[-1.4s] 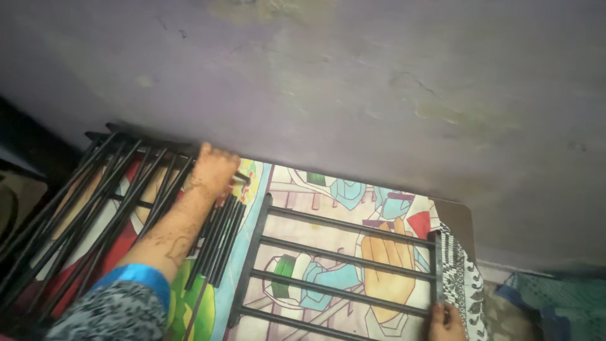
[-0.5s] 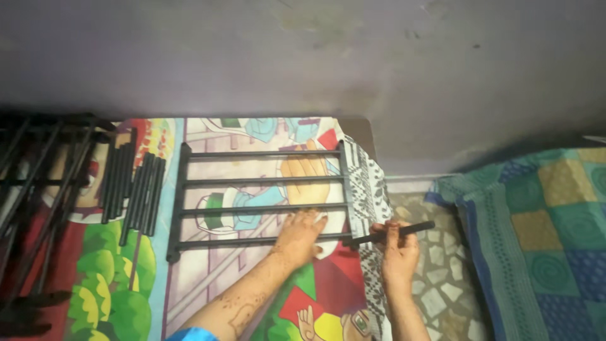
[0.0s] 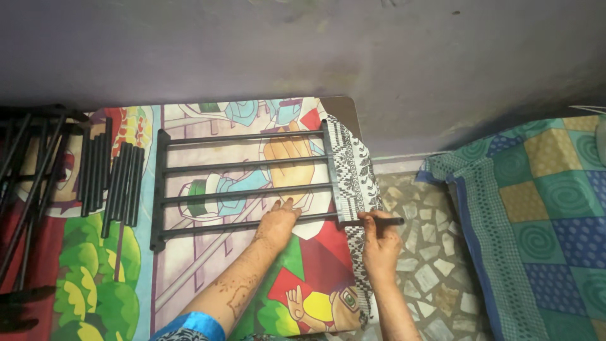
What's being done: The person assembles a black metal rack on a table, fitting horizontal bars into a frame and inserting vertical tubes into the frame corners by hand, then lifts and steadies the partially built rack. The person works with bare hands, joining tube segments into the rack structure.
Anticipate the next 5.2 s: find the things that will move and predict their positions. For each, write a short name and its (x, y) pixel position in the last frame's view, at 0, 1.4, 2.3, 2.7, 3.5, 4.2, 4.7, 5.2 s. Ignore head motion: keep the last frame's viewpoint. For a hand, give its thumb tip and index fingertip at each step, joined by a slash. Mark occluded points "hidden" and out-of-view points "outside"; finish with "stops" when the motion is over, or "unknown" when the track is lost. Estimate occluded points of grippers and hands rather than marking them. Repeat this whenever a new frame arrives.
short black tube: (372, 223) (368, 181) (368, 181) (368, 181) (368, 181) hidden hidden hidden
short black tube: hidden hidden hidden hidden (132, 173) (70, 189) stops
short black tube: hidden hidden hidden hidden hidden hidden (189, 93) (153, 118)
bunch of short black tubes: (127, 184) (127, 184) (172, 149) (185, 158) (151, 168) (168, 129) (130, 146) (116, 147)
left hand: (286, 221)/(298, 210) (222, 151)/(218, 143) (164, 165)/(159, 161) (176, 169)/(191, 162) (155, 167)/(169, 165) (168, 138)/(181, 130) (135, 142)/(146, 139) (124, 142)/(137, 139)
right hand: (368, 215)/(369, 215) (363, 151)/(389, 131) (203, 199)/(202, 176) (180, 187)/(188, 183) (190, 208)/(186, 201) (167, 163)/(168, 153) (173, 120)/(178, 115) (162, 128)/(164, 121)

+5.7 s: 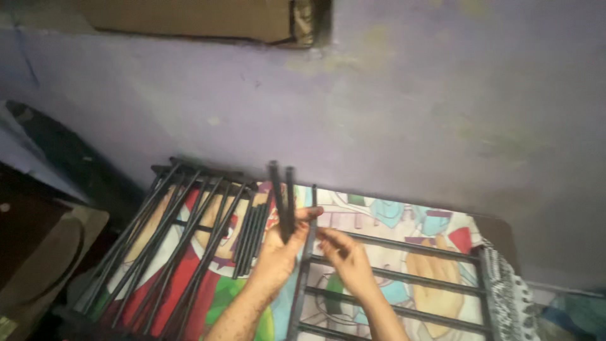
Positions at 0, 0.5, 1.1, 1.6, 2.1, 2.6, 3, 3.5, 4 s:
short black tube: hidden (560, 307) (547, 246) (513, 222) (505, 228) stops
bunch of short black tubes: (283, 202) (461, 281) (440, 311) (430, 315) (431, 285) (260, 263) (269, 272) stops
black barred rack shelf: (170, 254) (170, 254) (170, 254) (170, 254) (170, 254) (170, 254) (170, 254) (186, 240) (272, 226)
left hand: (304, 224)/(314, 213) (452, 301)/(452, 272) (404, 323)/(402, 286) (398, 332)/(399, 296) (407, 298)/(404, 281) (263, 231)/(261, 233) (243, 251)/(223, 232) (215, 275)/(180, 241) (236, 323)/(234, 247)
right hand: (321, 247)/(319, 231) (464, 310)/(463, 292) (487, 245)/(490, 241) (470, 239)/(476, 237) (482, 246)/(499, 228) (436, 292)/(424, 265) (333, 302)/(329, 281) (282, 300)/(280, 282) (444, 273)/(470, 249)

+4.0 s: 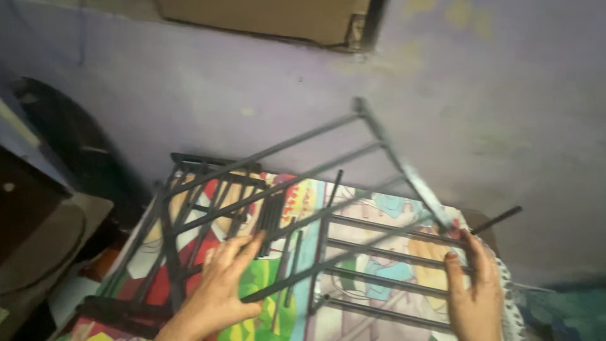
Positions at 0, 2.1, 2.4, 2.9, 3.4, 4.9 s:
short black tube: (335, 190) (335, 190) (335, 190) (335, 190) (335, 190) (342, 174)
black barred rack shelf: (298, 213) (435, 238) (441, 240) (432, 238) (432, 241) (420, 219)
left hand: (258, 306)/(259, 234) (340, 211)/(342, 214) (340, 211)/(343, 217) (315, 241)/(327, 264) (313, 266)/(322, 281) (342, 183)/(342, 170)

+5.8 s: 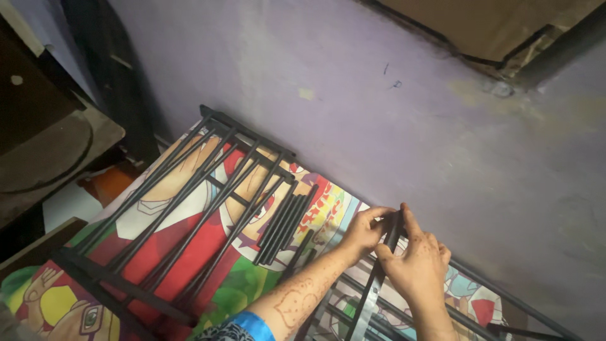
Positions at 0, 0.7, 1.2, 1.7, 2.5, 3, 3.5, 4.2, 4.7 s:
black barred rack shelf: (454, 315) outside outside outside outside outside (444, 320) (450, 315) outside
left hand: (388, 222)/(398, 211) (401, 251)/(402, 224) outside outside outside outside (550, 303)/(528, 290) (549, 306)/(520, 301) (566, 327)/(557, 298)
right hand: (380, 249)/(408, 205) (404, 279)/(435, 247) outside outside outside outside (512, 326)/(520, 312) (512, 323)/(513, 311) outside

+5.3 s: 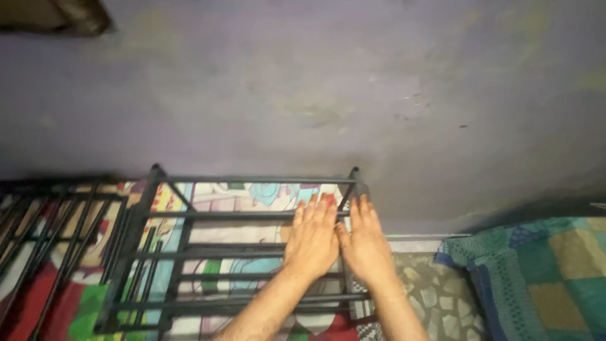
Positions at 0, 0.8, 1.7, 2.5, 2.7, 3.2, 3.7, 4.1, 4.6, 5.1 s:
black barred rack shelf: (241, 248) (241, 248) (249, 231) (274, 215) (273, 214) (272, 216) (266, 217) (267, 217) (256, 219) (255, 218)
left hand: (336, 230)/(333, 201) (202, 262)/(180, 230) (347, 164)/(335, 155) (333, 175)/(328, 187) (333, 174)/(327, 187) (340, 177)/(330, 180) (337, 167)/(328, 180) (342, 171)/(335, 177) (333, 174)/(325, 190) (338, 173)/(328, 188)
right hand: (340, 226)/(357, 200) (346, 248)/(364, 217) (346, 185)/(345, 173) (337, 197)/(335, 189) (337, 197)/(333, 189) (338, 194)/(336, 185) (336, 198)/(333, 190) stops

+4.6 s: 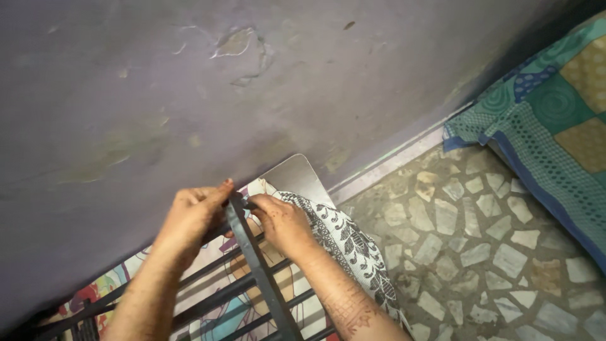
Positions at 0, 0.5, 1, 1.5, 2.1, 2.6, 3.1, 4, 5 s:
black barred rack shelf: (161, 308) (160, 306) (168, 304) outside stops
left hand: (230, 184)/(236, 206) (232, 184)/(237, 203) (238, 181)/(242, 193) (228, 224)/(224, 196) outside outside (147, 331)/(142, 320) (156, 322)/(146, 323) outside
right hand: (256, 210)/(249, 201) (254, 208)/(248, 201) (256, 211)/(249, 200) (244, 323)/(239, 255) (270, 301)/(265, 246) outside/(122, 335) outside outside outside

